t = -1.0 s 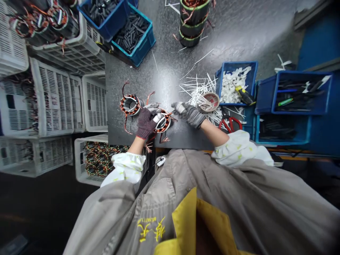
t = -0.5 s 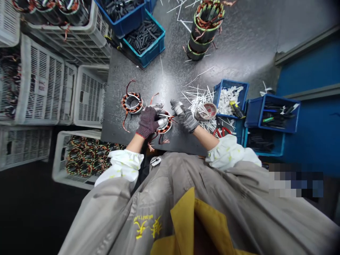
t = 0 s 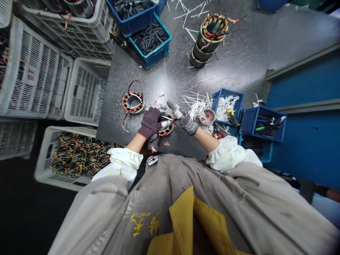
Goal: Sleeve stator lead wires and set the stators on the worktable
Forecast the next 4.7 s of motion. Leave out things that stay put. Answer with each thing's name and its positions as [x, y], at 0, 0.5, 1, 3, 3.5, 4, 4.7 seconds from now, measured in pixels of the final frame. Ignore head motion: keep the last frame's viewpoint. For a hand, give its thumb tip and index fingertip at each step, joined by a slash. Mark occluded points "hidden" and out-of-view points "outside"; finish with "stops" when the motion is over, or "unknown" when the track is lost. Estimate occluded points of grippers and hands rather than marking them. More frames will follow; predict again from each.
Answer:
copper-wound stator with white sleeved leads: [164, 125] [163, 123] [164, 123] [163, 121] [134, 123] [130, 106] [130, 106]
left hand: [168, 120]/[164, 115] [151, 106]/[151, 104] [157, 129]/[157, 126] [171, 133]/[167, 123] [146, 131]/[139, 125] [160, 129]/[159, 124] [152, 129]/[149, 124]
right hand: [173, 101]/[164, 99] [168, 89]/[163, 90] [164, 135]/[164, 126] [186, 91]/[182, 100] [177, 118]/[176, 121] [168, 129]/[168, 128] [167, 129]/[167, 130]

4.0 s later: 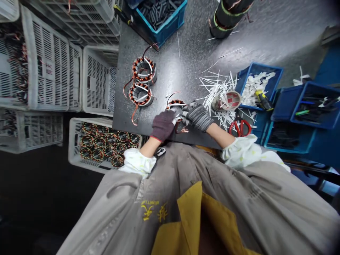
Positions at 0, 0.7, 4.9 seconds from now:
left hand: [173, 117]/[171, 112] [164, 117]/[161, 113] [171, 104]/[167, 102]

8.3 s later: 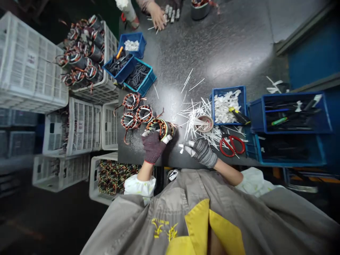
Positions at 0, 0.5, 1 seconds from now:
stator with yellow-green insulation: [158, 131] [143, 141] [146, 142]
stator with yellow-green insulation: [165, 130] [165, 135] [181, 144]
stator with yellow-green insulation: [172, 130] [168, 134] [164, 139]
left hand: [167, 135]/[161, 135] [146, 141]/[144, 144] [156, 143]/[150, 143]
right hand: [184, 146]/[183, 148] [165, 148]/[162, 143] [176, 153]/[181, 150]

